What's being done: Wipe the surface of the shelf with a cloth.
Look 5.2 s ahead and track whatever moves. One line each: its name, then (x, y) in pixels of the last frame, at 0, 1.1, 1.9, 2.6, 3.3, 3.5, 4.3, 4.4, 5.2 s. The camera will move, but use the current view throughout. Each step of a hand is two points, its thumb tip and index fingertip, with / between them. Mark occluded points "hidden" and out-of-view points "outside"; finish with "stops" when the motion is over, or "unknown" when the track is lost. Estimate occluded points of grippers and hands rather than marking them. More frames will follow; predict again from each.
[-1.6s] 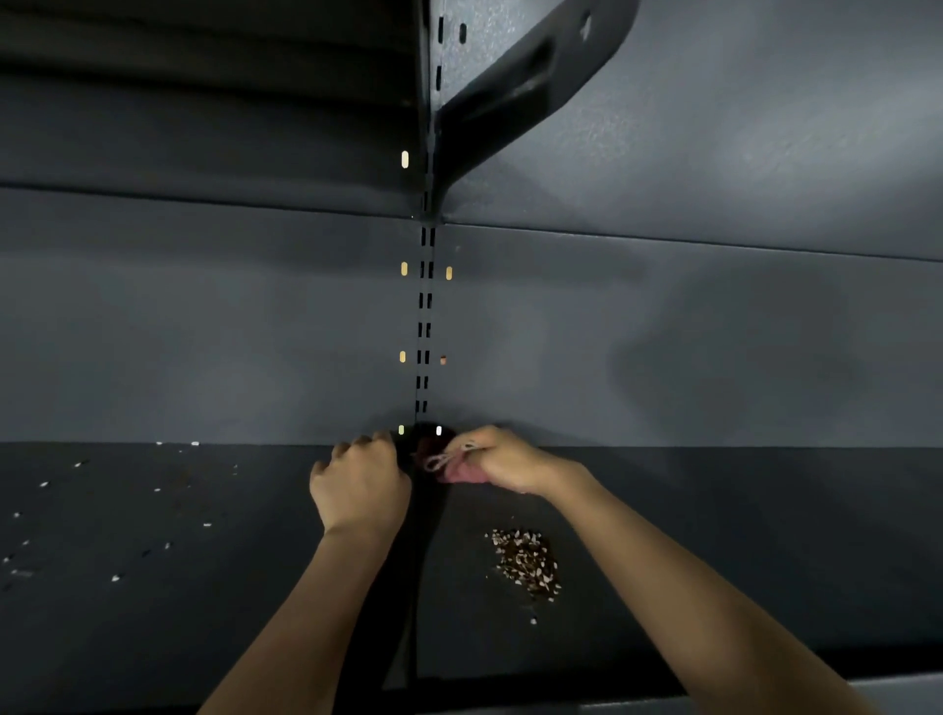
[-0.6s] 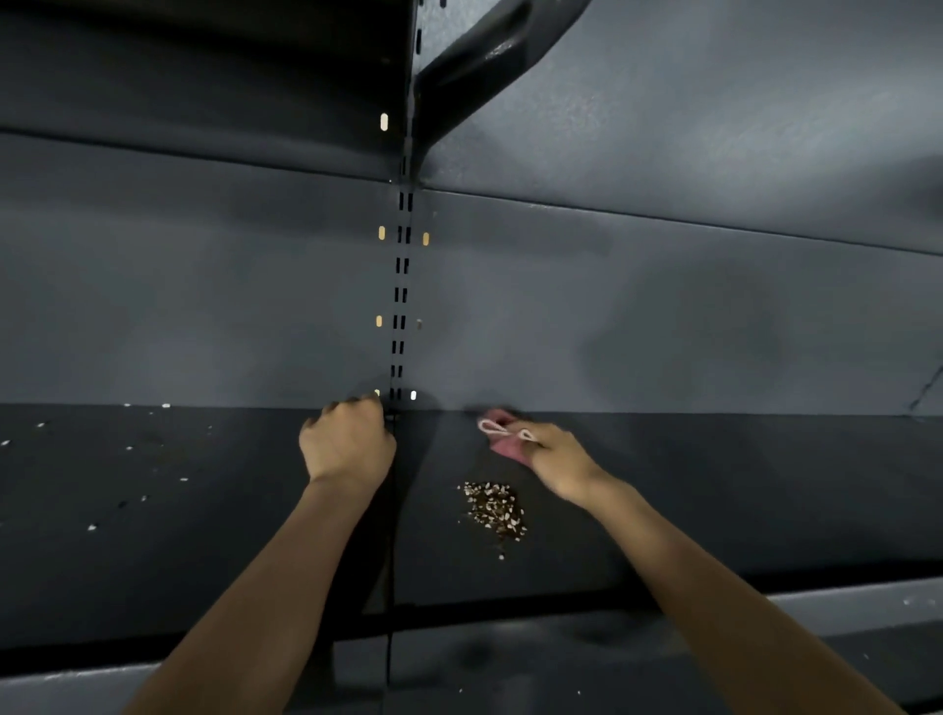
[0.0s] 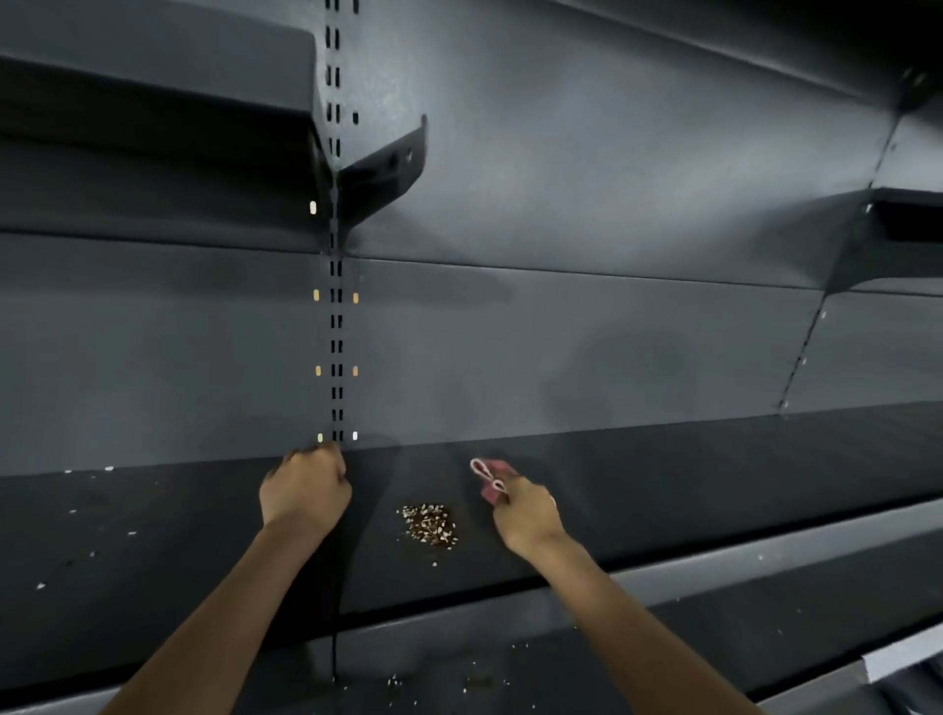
pink cloth with white trim: (492, 479) (400, 485) (462, 486) (480, 496) (422, 570) (421, 532) (420, 494) (367, 505) (316, 507)
pile of crumbs and grains: (429, 525) (429, 525) (429, 525) (429, 525) hidden hidden (383, 536) (341, 550) (206, 600)
left hand: (326, 474)/(338, 468) (294, 510)/(312, 498) (300, 518)/(320, 505) (294, 514)/(311, 502) (279, 529)/(299, 516) (276, 534)/(292, 519) (216, 537)/(225, 522) (182, 541)/(194, 525) (134, 543)/(153, 527)
right hand: (495, 492)/(476, 464) (408, 474)/(392, 481) (457, 487)/(446, 491) (475, 490)/(463, 496) (449, 575)/(414, 594) (446, 553)/(402, 549) (411, 511)/(398, 496) (367, 504)/(351, 502) (306, 506)/(305, 511)

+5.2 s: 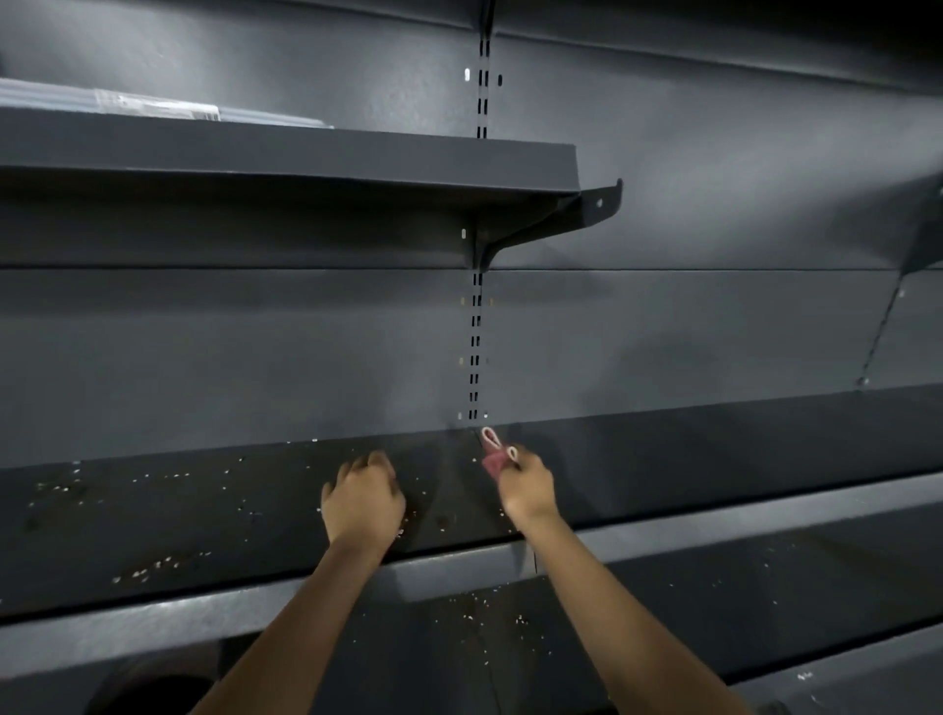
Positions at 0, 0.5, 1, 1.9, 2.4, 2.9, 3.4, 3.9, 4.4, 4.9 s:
pink cloth with white trim: (497, 456) (472, 474) (488, 472) (505, 461) (482, 476) (436, 474) (461, 454) (482, 449) (549, 430) (550, 434)
left hand: (383, 478)/(388, 469) (413, 485)/(413, 472) (416, 487)/(417, 467) (414, 488)/(421, 468) (411, 487)/(414, 471) (403, 479)/(402, 471) (403, 489)/(408, 466) (409, 490)/(421, 462) (445, 454)/(447, 442) (455, 439)/(451, 440)
right hand: (491, 454)/(486, 460) (472, 474)/(467, 473) (493, 477)/(484, 476) (507, 473)/(505, 466) (490, 486)/(497, 484) (445, 486)/(444, 478) (464, 449)/(455, 453) (485, 442)/(475, 447) (548, 421)/(545, 435) (550, 444)/(541, 423)

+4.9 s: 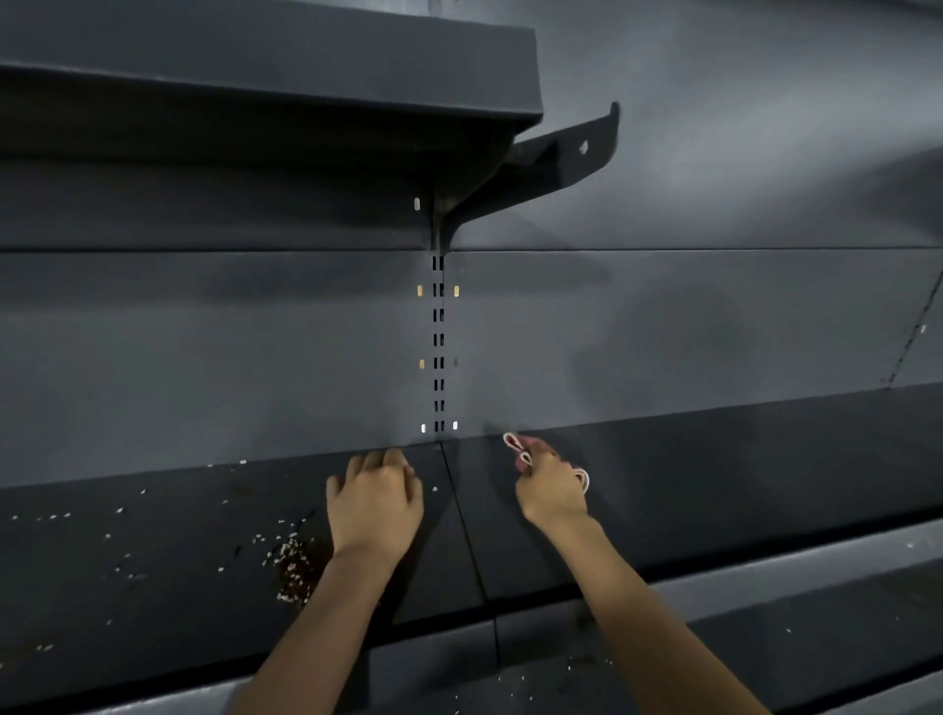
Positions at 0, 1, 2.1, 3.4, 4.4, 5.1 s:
pink cloth with white trim: (530, 454) (402, 491) (368, 474) (446, 478) (385, 506) (382, 466)
left hand: (407, 468)/(403, 467) (364, 463)/(353, 467) (304, 492)/(297, 495) (358, 536)/(350, 536) (360, 591)/(345, 574) (293, 581)/(292, 583)
right hand: (529, 468)/(520, 440) (387, 481)/(382, 500) (374, 486)/(356, 490) (442, 474)/(446, 488) (381, 504)/(378, 525) (370, 451)/(368, 458)

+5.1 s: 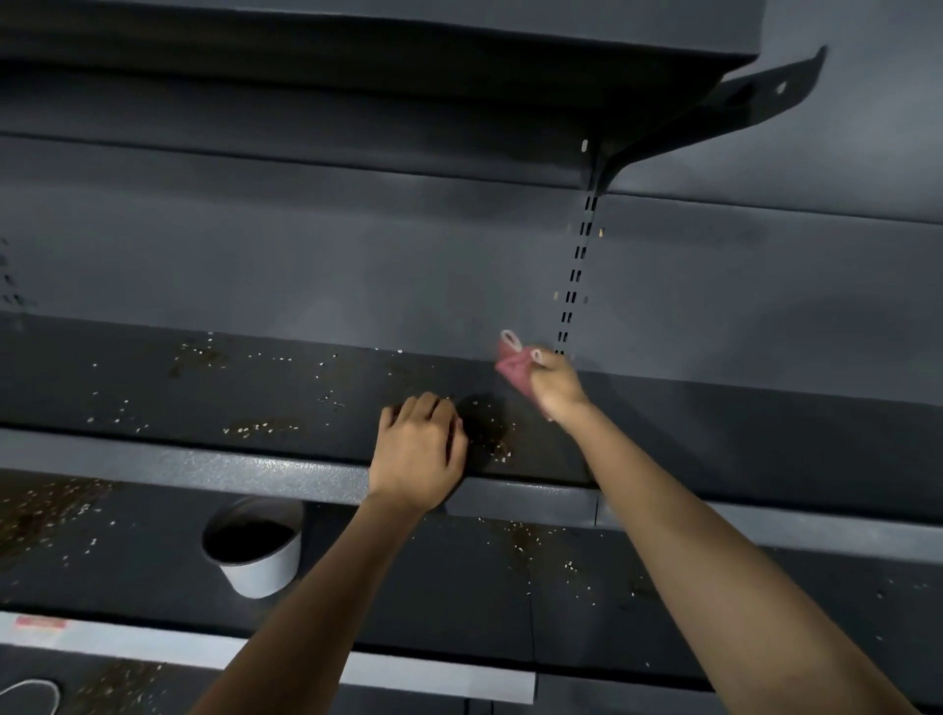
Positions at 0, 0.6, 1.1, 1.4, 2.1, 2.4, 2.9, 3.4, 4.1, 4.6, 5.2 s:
pink cloth with white trim: (517, 367) (545, 367) (510, 359) (509, 363) (482, 359) (484, 387) (536, 385) (503, 397) (530, 414) (486, 387) (468, 448)
pile of crumbs and grains: (491, 433) (491, 433) (491, 433) (491, 433) (491, 433) (491, 433) (491, 433) (491, 433) (491, 433) (491, 433) (454, 423)
left hand: (453, 423)/(447, 429) (463, 420)/(447, 417) (470, 423)/(451, 407) (469, 425)/(450, 407) (466, 423)/(446, 407) (467, 425)/(446, 409) (452, 431)/(441, 429) (356, 426)/(351, 426) (357, 429)/(350, 431) stops
right hand: (511, 351)/(505, 359) (545, 355)/(536, 363) (510, 345)/(507, 353) (510, 365)/(506, 373) (485, 350)/(480, 355) (480, 388)/(469, 398) (536, 384)/(532, 394) (505, 406)/(493, 385) (511, 439)/(524, 429) (482, 395)/(477, 402) (478, 418)/(482, 446)

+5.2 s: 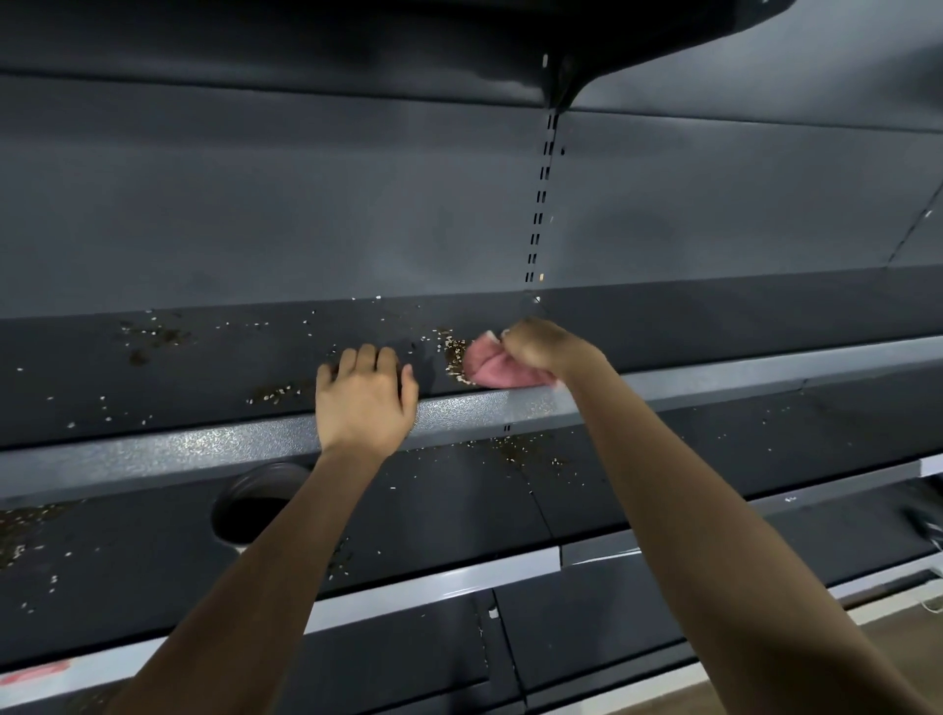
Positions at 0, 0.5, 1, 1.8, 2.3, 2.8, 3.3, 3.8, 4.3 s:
pink cloth with white trim: (501, 366) (495, 338) (459, 382) (447, 372) (423, 349) (526, 315) (463, 330) (518, 316) (431, 317)
pile of crumbs and grains: (454, 355) (445, 354) (445, 346) (433, 341) (440, 341) (448, 341) (426, 336) (390, 326) (390, 326)
left hand: (402, 369)/(380, 379) (402, 369)/(382, 379) (392, 381)/(382, 375) (392, 382)/(380, 376) (392, 382)/(379, 364) (390, 383)/(380, 367) (391, 385)/(380, 372) (358, 340)/(345, 338) (349, 347)/(341, 343)
right hand: (506, 336)/(512, 361) (513, 311)/(499, 332) (456, 380)/(456, 388) (446, 371)/(447, 364) (427, 361)/(421, 347) (526, 313)/(533, 322) (463, 321)/(474, 323) (527, 327)/(539, 318) (429, 318)/(438, 319)

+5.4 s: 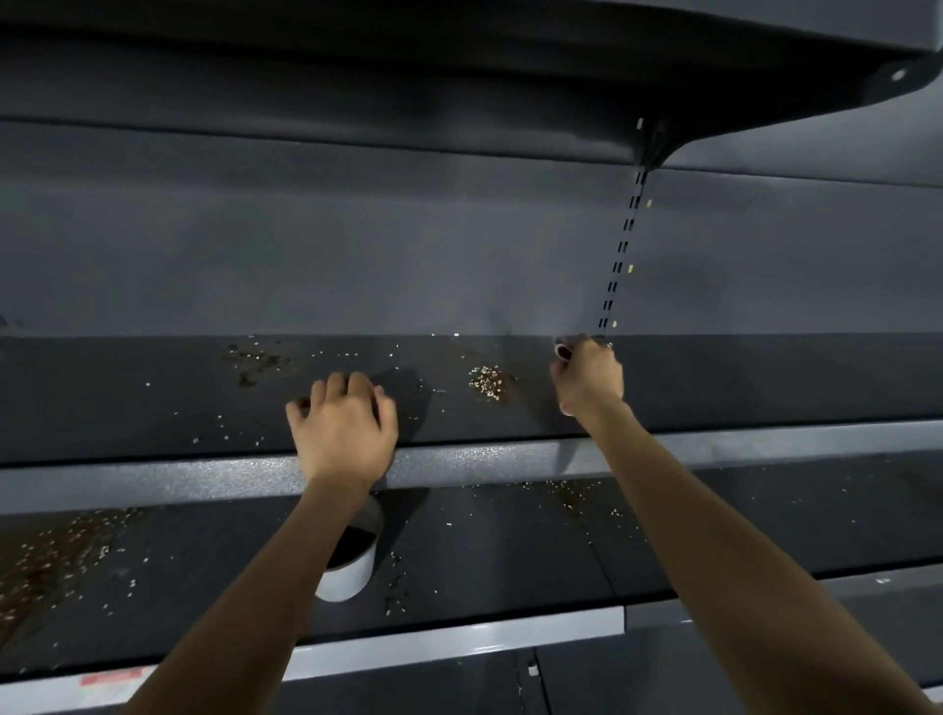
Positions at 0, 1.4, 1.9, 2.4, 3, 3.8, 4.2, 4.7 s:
pink cloth with white trim: (564, 354) (542, 344) (523, 333) (469, 352) (462, 342) (457, 333) stops
left hand: (375, 394)/(361, 408) (382, 362)/(367, 369) stops
right hand: (570, 361)/(567, 355) (546, 353)/(558, 349) (519, 328)/(524, 333) (468, 361)/(461, 352) (462, 345)/(458, 345) (464, 336)/(456, 327) (469, 330)/(458, 318) (472, 336)/(460, 327)

